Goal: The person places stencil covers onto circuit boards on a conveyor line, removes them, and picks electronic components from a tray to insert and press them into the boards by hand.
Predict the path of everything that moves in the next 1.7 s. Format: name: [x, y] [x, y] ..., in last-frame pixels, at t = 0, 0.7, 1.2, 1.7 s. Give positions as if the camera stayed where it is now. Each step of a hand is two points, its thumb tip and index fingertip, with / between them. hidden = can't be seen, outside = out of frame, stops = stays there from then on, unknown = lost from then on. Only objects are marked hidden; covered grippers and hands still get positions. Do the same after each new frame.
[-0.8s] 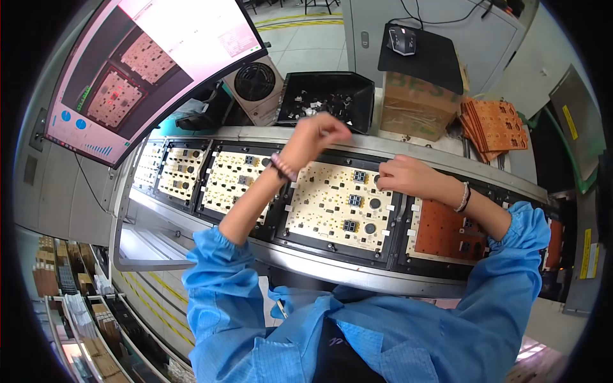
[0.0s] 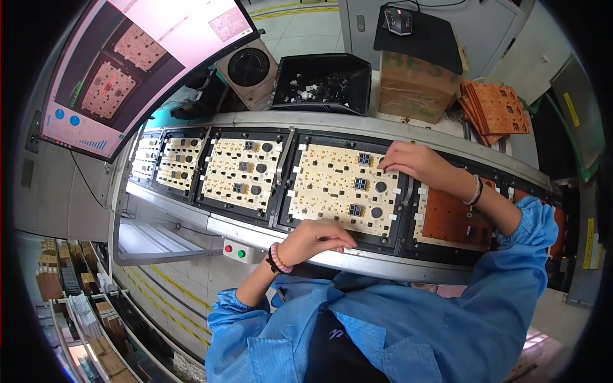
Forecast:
left hand: [346, 247]/[350, 245] [356, 232]/[360, 223] [365, 230]/[364, 221] [370, 225]/[370, 221]
right hand: [391, 172]/[385, 168] [384, 201]/[385, 196] [385, 199]/[380, 192] [438, 133]/[437, 128]

